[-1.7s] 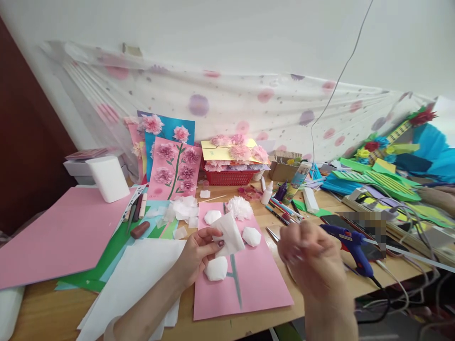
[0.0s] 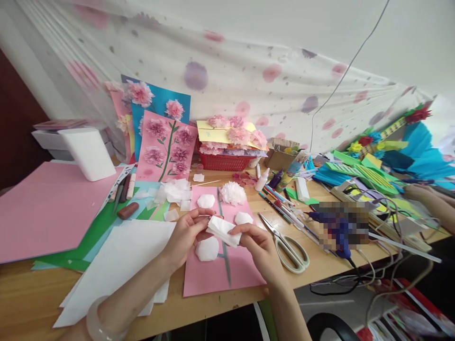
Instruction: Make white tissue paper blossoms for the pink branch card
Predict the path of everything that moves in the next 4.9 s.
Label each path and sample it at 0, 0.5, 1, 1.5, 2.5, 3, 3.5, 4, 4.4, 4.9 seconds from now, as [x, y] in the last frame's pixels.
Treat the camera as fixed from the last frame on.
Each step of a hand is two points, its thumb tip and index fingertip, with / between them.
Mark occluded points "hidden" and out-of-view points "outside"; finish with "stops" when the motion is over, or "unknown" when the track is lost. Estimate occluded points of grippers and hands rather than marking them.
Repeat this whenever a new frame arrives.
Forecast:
small folded white tissue: [224, 230] [225, 227] [225, 226] [225, 223] [210, 212] [207, 207] [204, 208] [208, 209] [217, 217] [222, 222]
scissors with pale green handles: [282, 242] [282, 242] [282, 242] [282, 242] [282, 242] [282, 243] [266, 272] [251, 265] [248, 262] [249, 268]
left hand: [214, 216]/[214, 214] [216, 217]/[215, 215] [219, 222]/[213, 214] [217, 219]/[210, 212] [207, 212]/[207, 208] [202, 210]/[204, 210] [202, 209]/[202, 208] [203, 210]/[202, 208] [216, 216]/[215, 218] [219, 221]/[217, 228]
right hand: [240, 236]/[232, 237] [241, 234]/[232, 236] [241, 233]/[231, 238] [239, 232]/[240, 218] [268, 238]/[268, 233] [284, 247]/[288, 250] [296, 278]/[261, 279] [294, 251]/[232, 259] [280, 255]/[231, 260] [256, 257]/[234, 267]

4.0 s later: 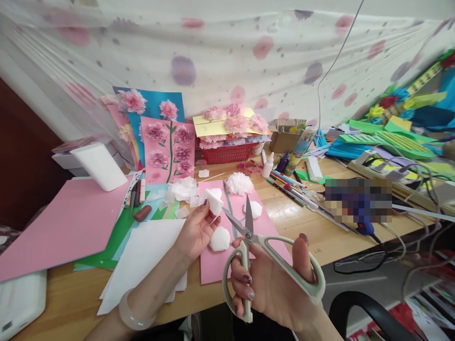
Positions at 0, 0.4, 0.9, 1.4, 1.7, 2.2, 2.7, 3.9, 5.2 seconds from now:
small folded white tissue: [214, 203] [222, 209] [228, 213] [229, 215] [229, 214] [237, 224] [236, 223] [236, 221] [227, 227]
scissors with pale green handles: [256, 251] [253, 249] [256, 254] [257, 261] [257, 259] [259, 254] [258, 254] [303, 228] [303, 228]
left hand: [209, 204]/[208, 203] [220, 208]/[220, 211] [224, 212]/[224, 219] [224, 212]/[223, 220] [224, 213]/[223, 219] [232, 220]/[230, 229] [232, 221]/[232, 227] [229, 223]/[231, 224] [232, 221]/[230, 221]
right hand: [301, 233]/[238, 247] [285, 238]/[236, 248] [262, 243]/[243, 255] [253, 247]/[244, 260] [257, 244]/[241, 258] [272, 238]/[248, 270] [266, 239]/[237, 250] [280, 224]/[276, 211] [234, 233]/[229, 238]

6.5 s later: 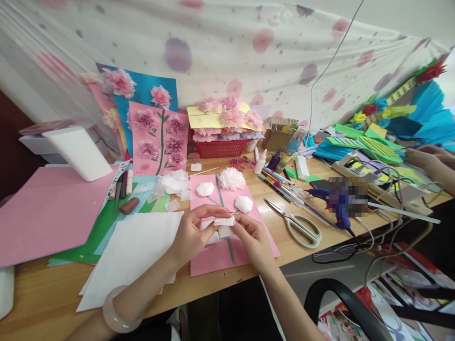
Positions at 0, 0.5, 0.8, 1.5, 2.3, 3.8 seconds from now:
small folded white tissue: [224, 224] [229, 227] [228, 226] [231, 213] [228, 210] [201, 194]
scissors with pale green handles: [293, 223] [293, 223] [293, 223] [293, 223] [293, 223] [256, 243]
left hand: [220, 223]/[226, 214] [219, 224]/[235, 221] [216, 223]/[233, 219] [227, 224]/[225, 219] [225, 214]/[225, 218] [197, 200]/[198, 197]
right hand: [229, 220]/[223, 223] [234, 221]/[225, 217] [238, 223]/[229, 216] [235, 221]/[231, 217] [229, 221]/[229, 224] [271, 236]/[246, 252]

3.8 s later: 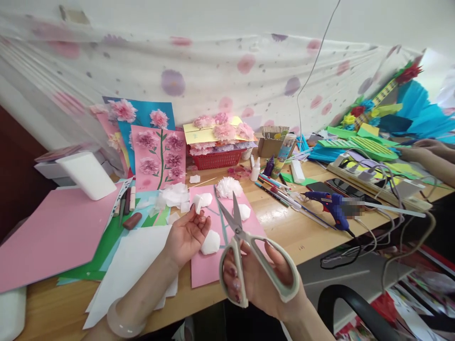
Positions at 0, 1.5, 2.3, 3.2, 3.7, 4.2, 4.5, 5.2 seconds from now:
scissors with pale green handles: [245, 246] [232, 244] [232, 246] [234, 243] [236, 249] [237, 247] [234, 247] [234, 247]
right hand: [261, 240]/[239, 257] [248, 237]/[231, 256] [246, 239]/[229, 261] [247, 237]/[232, 257] [247, 238]/[231, 272] [249, 236]/[233, 267] [244, 235]/[225, 263] [244, 236]/[223, 262]

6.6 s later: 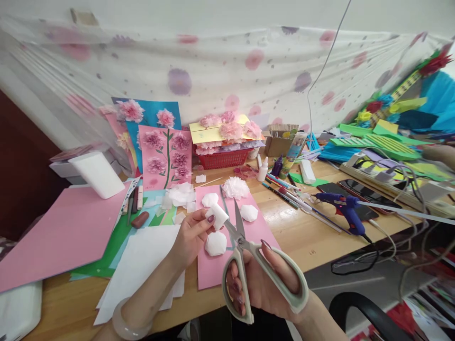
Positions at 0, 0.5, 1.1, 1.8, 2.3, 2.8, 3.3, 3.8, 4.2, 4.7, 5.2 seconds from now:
small folded white tissue: [218, 217] [225, 223] [226, 223] [226, 221] [230, 226] [232, 227] [234, 236] [232, 231] [234, 220] [202, 174] [200, 178]
scissors with pale green handles: [249, 253] [250, 256] [251, 258] [269, 256] [299, 226] stops
left hand: [212, 218]/[212, 221] [221, 226]/[220, 230] [222, 224]/[220, 232] [223, 225]/[221, 231] [216, 230]/[225, 227] [218, 229]/[226, 229] [223, 235]/[232, 232] [226, 234]/[231, 233] [231, 222]/[233, 228] [203, 177]/[200, 178] [198, 175]/[197, 179]
right hand: [260, 241]/[250, 282] [263, 241]/[244, 276] [258, 245]/[241, 279] [265, 246]/[261, 269] [304, 232]/[303, 225] [291, 222]/[291, 215] [235, 242]/[234, 229] [237, 234]/[236, 228] [238, 222]/[236, 225] [270, 215]/[271, 234] [264, 220]/[274, 238]

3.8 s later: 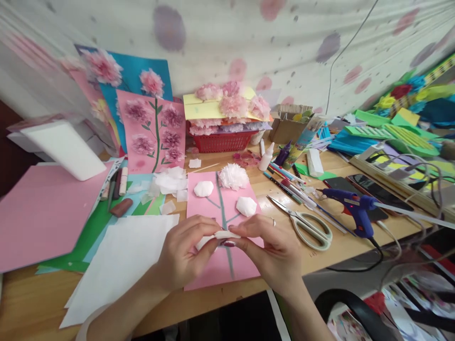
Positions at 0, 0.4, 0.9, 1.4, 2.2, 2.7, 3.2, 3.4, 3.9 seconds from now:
small folded white tissue: [227, 235] [230, 218] [196, 158] [195, 162] stops
large white tissue sheet: [121, 265] [121, 265] [121, 265] [121, 265] [121, 265] [121, 265] [121, 265] [126, 265] [133, 243]
left hand: [218, 237]/[225, 237] [226, 221]/[228, 226] [197, 163]/[193, 163] [193, 159]/[191, 163] [173, 155]/[175, 160] [138, 217]/[138, 213] [142, 228]/[138, 228] [138, 226]/[132, 228] [135, 203]/[132, 198]
right hand: [232, 239]/[231, 233] [234, 222]/[232, 224] [273, 214]/[271, 235] [265, 218]/[275, 239] [258, 218]/[251, 216] unknown

